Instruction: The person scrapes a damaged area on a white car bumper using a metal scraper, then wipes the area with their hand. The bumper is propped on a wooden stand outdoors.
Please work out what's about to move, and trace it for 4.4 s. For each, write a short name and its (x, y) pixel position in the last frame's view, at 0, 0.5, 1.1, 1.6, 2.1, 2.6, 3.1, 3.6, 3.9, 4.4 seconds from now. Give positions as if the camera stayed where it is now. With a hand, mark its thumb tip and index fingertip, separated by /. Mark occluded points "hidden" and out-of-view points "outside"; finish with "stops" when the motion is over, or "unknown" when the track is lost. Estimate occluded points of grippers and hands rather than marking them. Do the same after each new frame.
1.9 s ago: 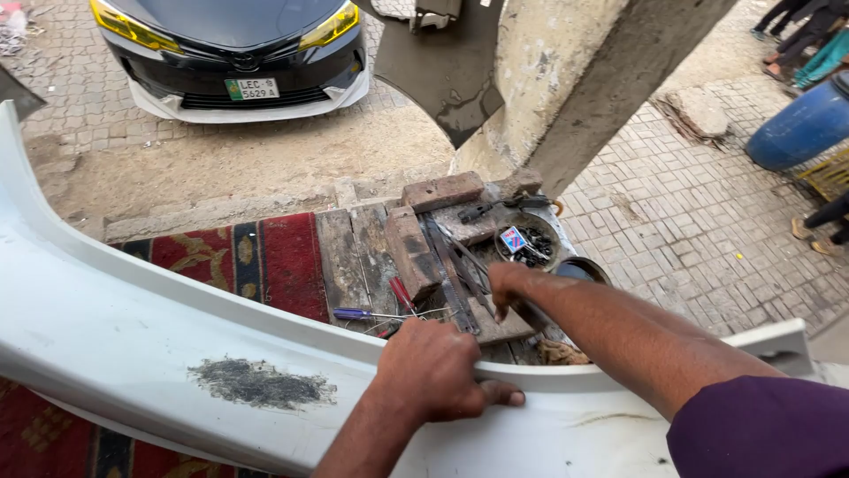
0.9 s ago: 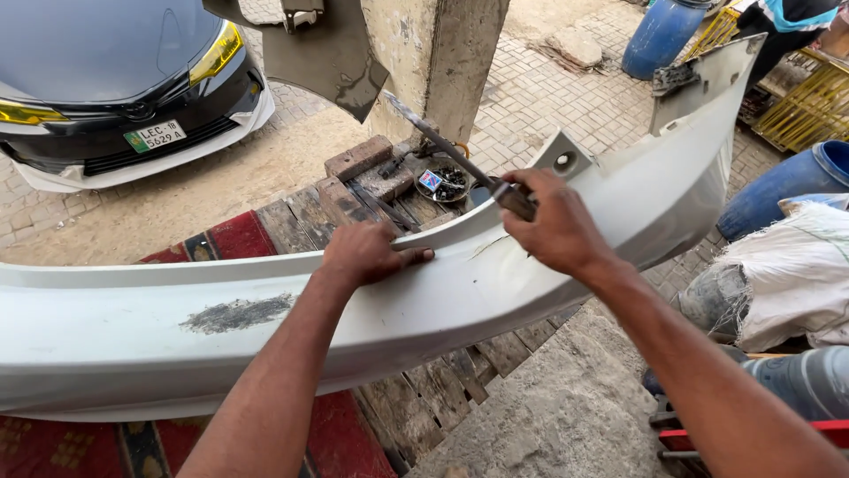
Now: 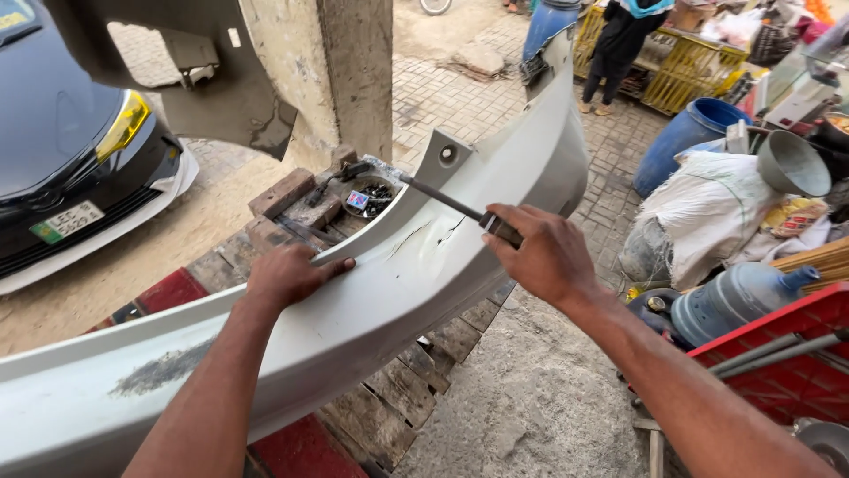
long metal scraper with dark handle: (464, 210) (469, 241) (516, 260) (526, 269) (525, 272) (524, 265) (524, 266) (515, 275) (524, 269) (532, 253)
left hand: (349, 264)/(321, 278) (353, 255)/(328, 262) (359, 264)/(328, 277) (362, 261)/(328, 279) (360, 257)/(330, 272) (358, 257)/(329, 263) (355, 254)/(327, 263) (354, 251)/(326, 259) (352, 251)/(324, 253) (352, 250)/(323, 248)
right hand: (489, 239)/(486, 211) (513, 278)/(509, 244) (552, 299)/(551, 257) (567, 311)/(561, 269) (567, 318)/(562, 277) (572, 311)/(571, 274) (561, 312)/(566, 281) (558, 320)/(563, 290) (561, 309)/(564, 277) (572, 297)/(572, 266)

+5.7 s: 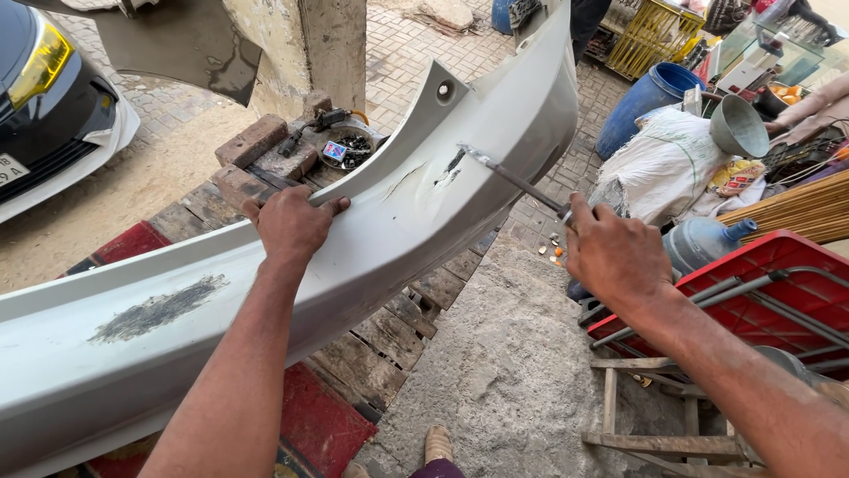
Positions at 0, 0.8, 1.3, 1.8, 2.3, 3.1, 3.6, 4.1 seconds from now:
long metal scraper with dark handle: (533, 193) (513, 221) (511, 228) (527, 204) (534, 192) (529, 202) (517, 211) (511, 224)
right hand: (571, 233)/(576, 205) (556, 261)/(554, 237) (560, 268)/(558, 241) (570, 243)/(571, 218) (570, 233)/(575, 206) (579, 241)/(580, 211) (564, 252)/(566, 221) (563, 257)/(558, 228)

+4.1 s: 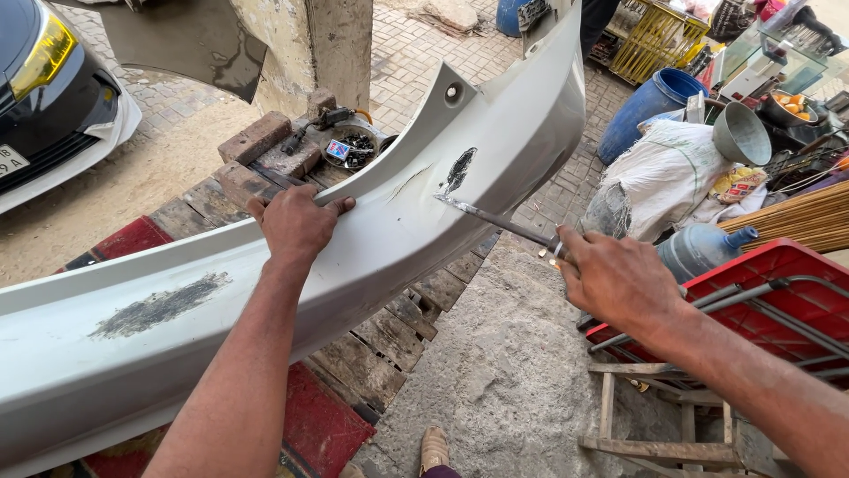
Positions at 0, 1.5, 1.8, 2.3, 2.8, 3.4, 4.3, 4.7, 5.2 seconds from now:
long metal scraper with dark handle: (515, 228) (522, 202) (528, 210) (529, 225) (530, 190) (512, 222) (506, 242) (515, 224) (515, 232)
right hand: (566, 262)/(562, 233) (571, 239)/(569, 207) (565, 241)/(567, 226) (559, 264)/(566, 232) (566, 237)/(574, 208) (550, 266)/(556, 240) (543, 284)/(547, 262) (557, 271)/(565, 245) (557, 280)/(562, 255)

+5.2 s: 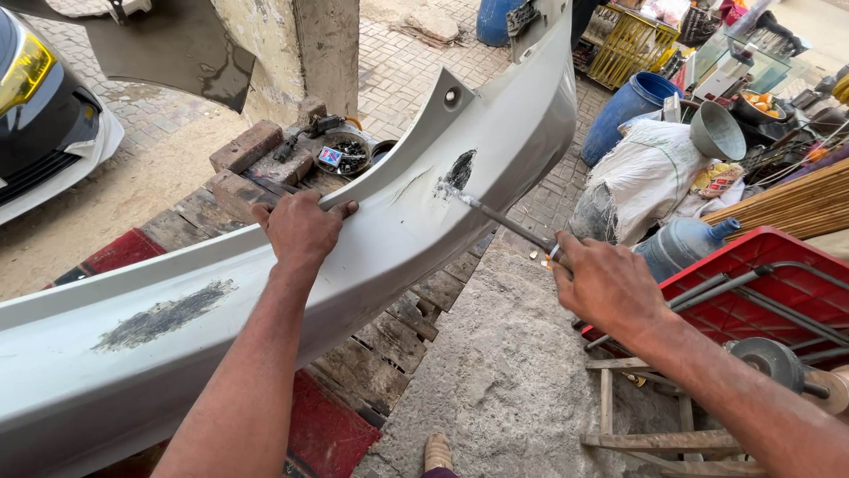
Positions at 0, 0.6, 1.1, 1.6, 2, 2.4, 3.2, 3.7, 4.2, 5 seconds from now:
right hand: (557, 270)/(560, 246) (558, 266)/(559, 243) (564, 268)/(566, 241) (566, 249)/(566, 220) (565, 250)/(564, 218) (567, 252)/(566, 222) (553, 270)/(556, 245) (552, 275)/(552, 240) (548, 269)/(553, 243) (543, 277)/(546, 255)

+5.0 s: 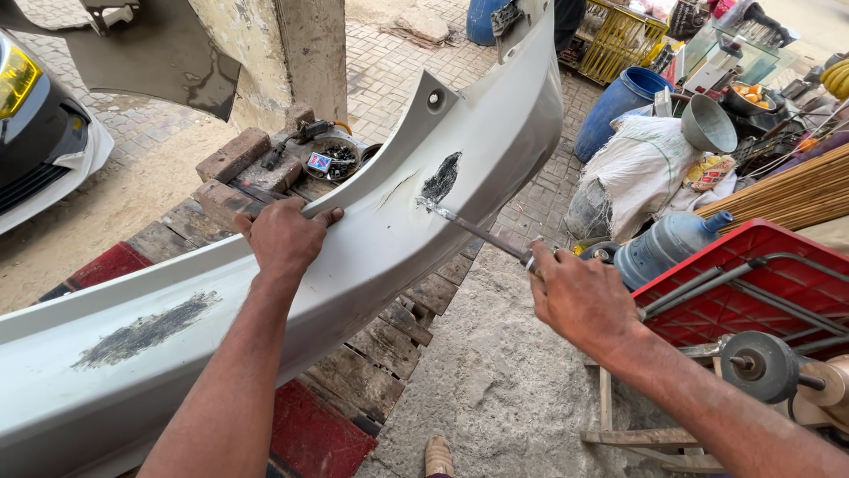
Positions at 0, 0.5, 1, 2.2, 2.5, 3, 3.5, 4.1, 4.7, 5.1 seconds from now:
long metal scraper with dark handle: (494, 240) (491, 244) (502, 233) (494, 244) (501, 230) (510, 246) (492, 252) (496, 244) (488, 256) (504, 238)
right hand: (533, 279)/(536, 257) (534, 285)/(538, 261) (545, 279)/(548, 249) (536, 287)/(539, 257) (539, 278)/(548, 245) (551, 291)/(553, 257) (531, 296)/(534, 259) (535, 295)/(539, 265) (532, 301)/(532, 269) (546, 288)/(551, 253)

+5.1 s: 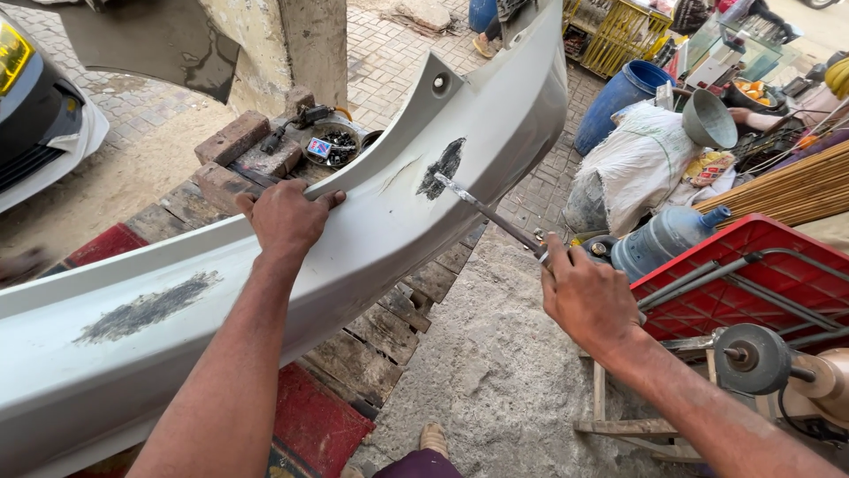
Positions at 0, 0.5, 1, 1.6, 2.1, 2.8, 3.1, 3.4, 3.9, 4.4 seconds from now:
long metal scraper with dark handle: (505, 224) (504, 248) (493, 253) (508, 249) (497, 254) (497, 244) (495, 244) (496, 237) (496, 226) (485, 230)
right hand: (546, 275)/(552, 240) (541, 291)/(543, 261) (538, 303)/(539, 269) (547, 291)/(551, 263) (536, 301)/(540, 273) (542, 280)/(543, 256) (543, 289)/(544, 258) (539, 277)/(542, 254) (535, 266)/(537, 237) (522, 271)/(527, 240)

